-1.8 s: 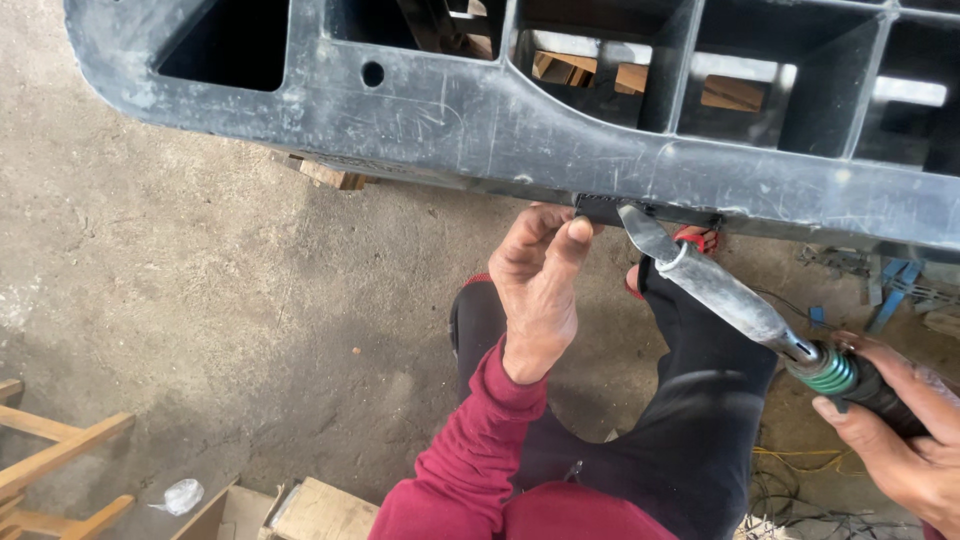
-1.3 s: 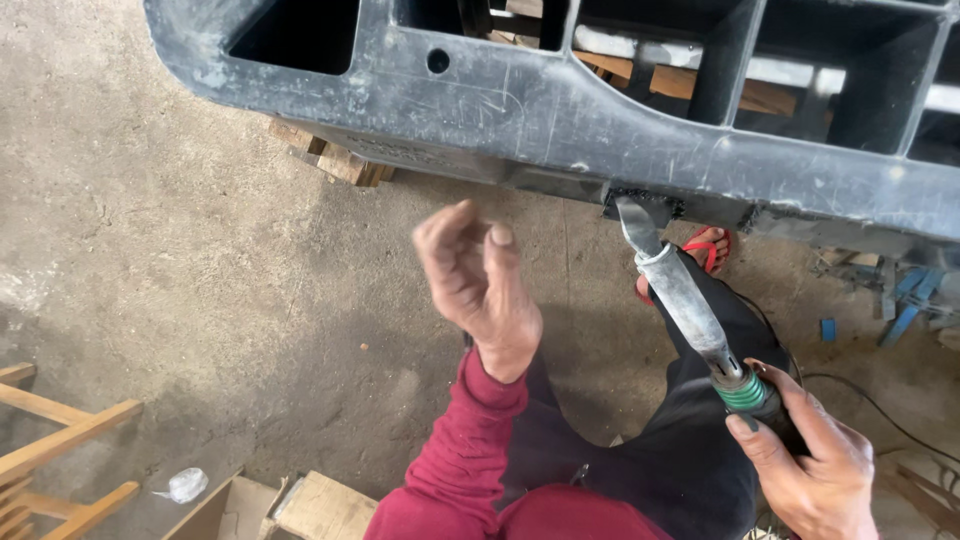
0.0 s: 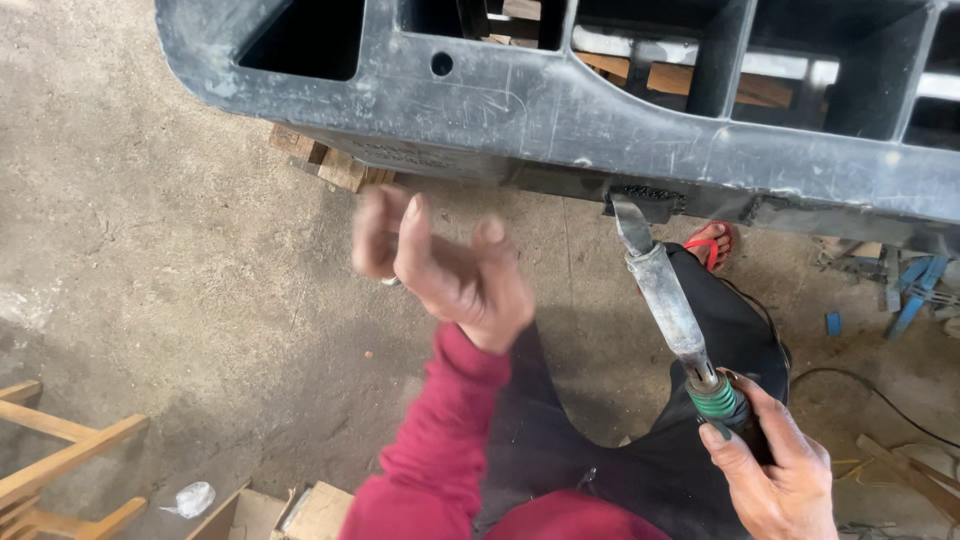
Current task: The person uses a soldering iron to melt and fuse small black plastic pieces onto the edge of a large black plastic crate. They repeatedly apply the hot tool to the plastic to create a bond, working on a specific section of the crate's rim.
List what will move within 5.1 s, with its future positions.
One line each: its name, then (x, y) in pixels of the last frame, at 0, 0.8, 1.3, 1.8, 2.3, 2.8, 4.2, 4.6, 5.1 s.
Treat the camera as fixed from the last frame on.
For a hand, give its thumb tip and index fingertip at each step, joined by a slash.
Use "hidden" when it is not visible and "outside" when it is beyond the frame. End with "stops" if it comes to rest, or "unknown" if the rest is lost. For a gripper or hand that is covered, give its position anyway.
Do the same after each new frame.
soldering iron with green and black handle: (694, 354) (671, 362) (677, 364) (681, 365) (670, 363) (760, 410) (793, 335) stops
left hand: (476, 203)/(433, 203) (611, 229)/(605, 212) (608, 233)/(604, 215) (606, 232)/(603, 216) (598, 233)/(601, 221) (614, 245)/(626, 221) (586, 227)/(588, 221) (582, 229)/(586, 223) (592, 228)/(597, 223)
right hand: (705, 429)/(729, 377) (682, 445)/(701, 381) (688, 445)/(708, 389) (694, 450)/(716, 395) (687, 455)/(706, 396) (747, 493)/(758, 445) (852, 419)/(865, 354) (849, 406)/(858, 336) (850, 415)/(857, 345)

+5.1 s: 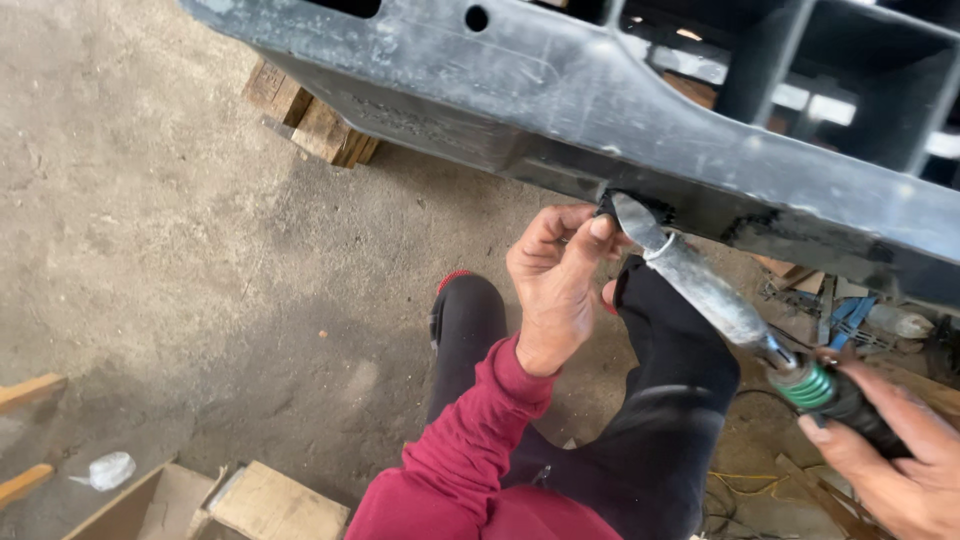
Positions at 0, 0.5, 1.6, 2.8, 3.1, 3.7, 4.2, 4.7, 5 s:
soldering iron with green and black handle: (768, 348) (888, 398) hidden hidden outside outside outside outside hidden
left hand: (599, 224)/(604, 219) (770, 354)/(780, 354) unknown
right hand: (809, 431)/(823, 367) (821, 464)/(826, 391) unknown

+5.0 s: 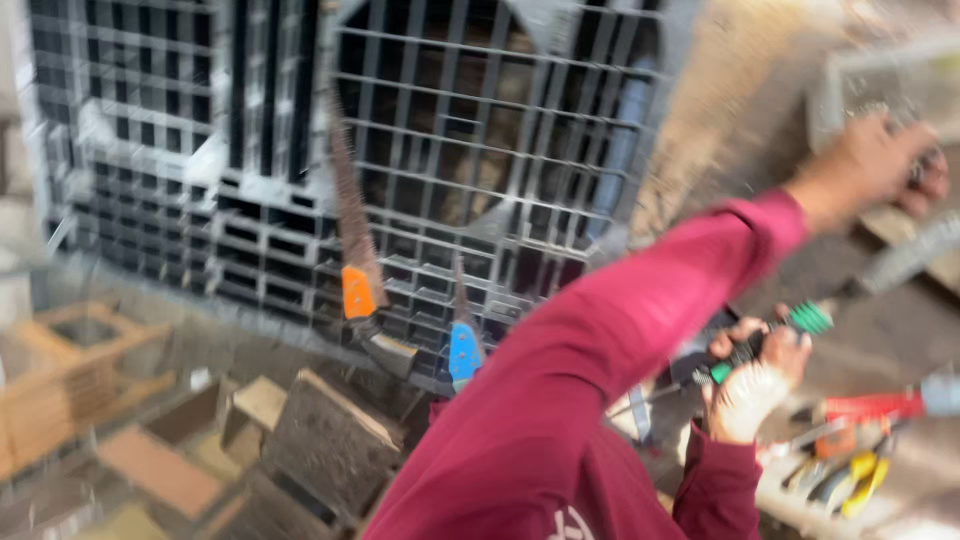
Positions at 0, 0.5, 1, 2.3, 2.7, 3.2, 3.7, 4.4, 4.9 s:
soldering iron with green and black handle: (847, 297) (804, 265) (832, 353) (759, 524) (757, 529) (748, 523) outside outside outside
small crumpled grey rag: (909, 150) (637, 178) (681, 259) hidden hidden hidden (754, 439) (647, 357) (771, 265)
left hand: (944, 117)/(937, 120) (642, 156)/(659, 166) (703, 269)/(712, 227) (688, 402)/(682, 400) (637, 388)/(630, 385) (661, 405)/(651, 392) (773, 434)/(745, 431) (621, 399)/(622, 390) (785, 277)/(776, 253)
right hand: (786, 332)/(778, 318) (756, 323)/(745, 300) (777, 401)/(775, 373) outside/(718, 532) outside/(714, 539) outside/(707, 530) outside outside outside

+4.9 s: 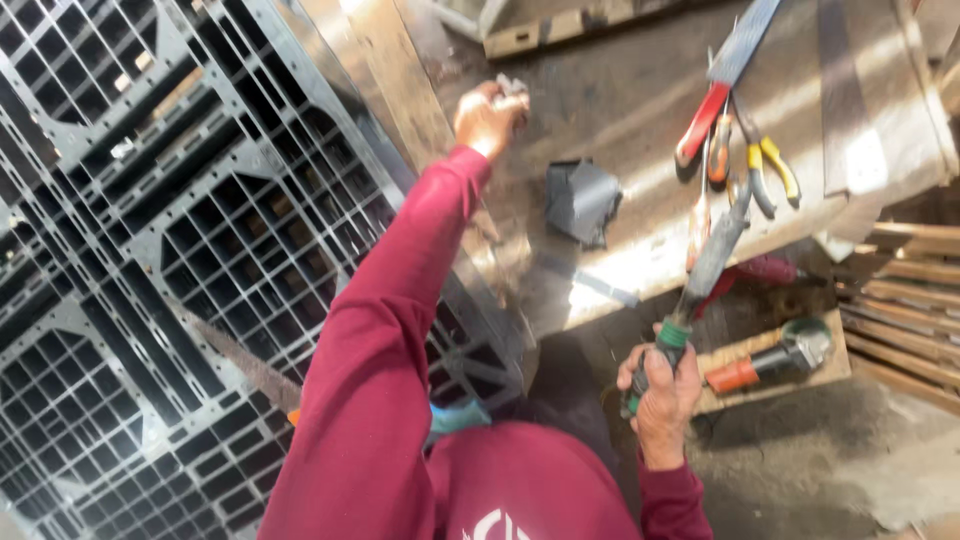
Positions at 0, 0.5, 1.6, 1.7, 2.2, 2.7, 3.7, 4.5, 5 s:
soldering iron with green and black handle: (691, 300) (673, 288) (359, 508) (351, 521) (366, 498) (368, 479) (356, 482) (326, 499) (326, 496)
small crumpled grey rag: (510, 91) (475, 27) outside outside (254, 519) (275, 480) (271, 468) (289, 459) (276, 471)
left hand: (525, 93)/(516, 84) outside/(470, 10) outside outside (263, 516)/(240, 524) (275, 469)/(263, 473) (270, 458)/(263, 461) (279, 449)/(283, 441) (263, 462)/(271, 453)
right hand: (657, 348)/(660, 323) (642, 347)/(646, 322) outside/(379, 528) outside/(366, 534) (394, 527)/(388, 501) (386, 517)/(388, 487) (366, 524)/(372, 496) (331, 538)/(341, 514) (334, 533)/(343, 508)

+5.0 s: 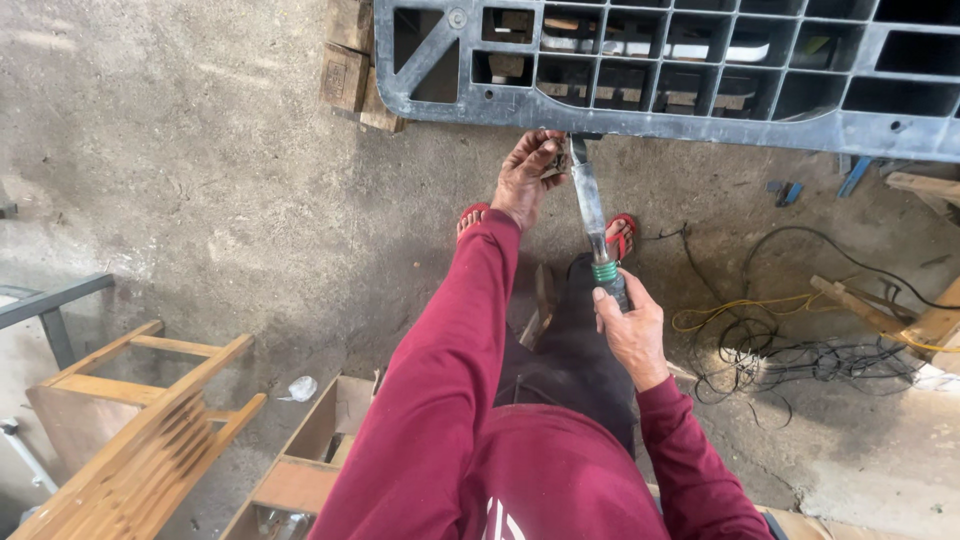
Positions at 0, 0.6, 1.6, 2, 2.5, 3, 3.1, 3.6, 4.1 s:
soldering iron with green and black handle: (597, 240) (600, 238) (637, 249) (632, 241) stops
small crumpled grey rag: (554, 162) (560, 162) (643, 149) (712, 78) (695, 87) stops
left hand: (554, 136)/(555, 131) (564, 142)/(564, 139) (645, 161)/(660, 106) (719, 98)/(751, 31) (709, 99)/(729, 37) (706, 101)/(727, 39) (705, 102)/(724, 41) (706, 102)/(723, 39) (710, 101)/(731, 38)
right hand: (597, 290)/(606, 267) (599, 288)/(607, 266) (623, 292)/(630, 277) (617, 291)/(623, 275) stops

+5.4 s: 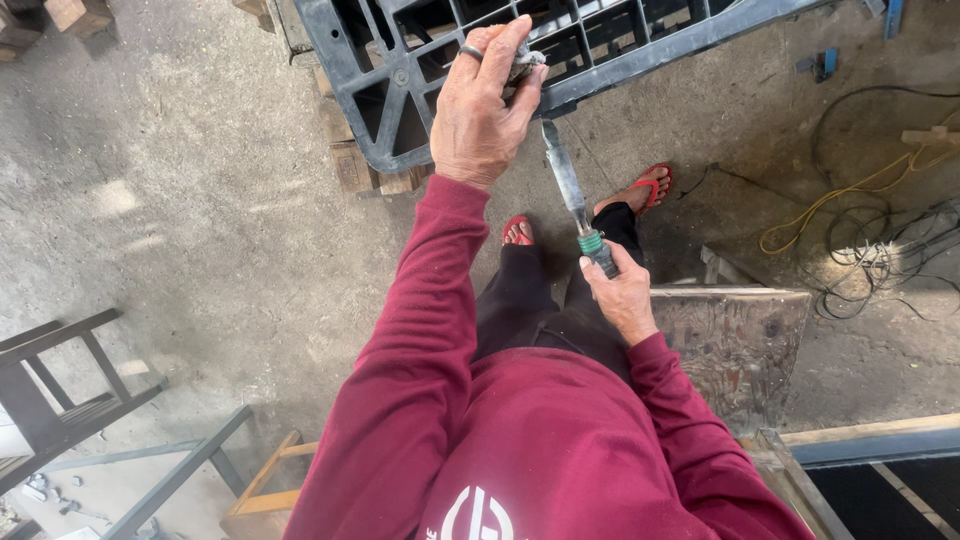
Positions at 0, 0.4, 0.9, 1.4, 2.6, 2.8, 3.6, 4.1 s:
soldering iron with green and black handle: (581, 216) (580, 216) (577, 218) (589, 220) (539, 211) (537, 215) (538, 201) (550, 193)
small crumpled grey rag: (526, 62) (525, 63) (527, 67) (523, 63) (467, 176) (465, 177) (459, 175) (452, 173)
left hand: (545, 65)/(525, 9) (542, 70)/(524, 16) (549, 67)/(529, 8) (540, 70)/(520, 12) (471, 171)/(462, 153) (470, 174)/(460, 155) (464, 172)/(454, 154) (455, 174)/(447, 161)
right hand: (585, 261)/(590, 244) (583, 260)/(588, 243) (580, 261)/(585, 246) (591, 268)/(595, 250) (563, 236)/(557, 225) (558, 237)/(552, 225) (563, 225)/(559, 216) (576, 217)/(575, 217)

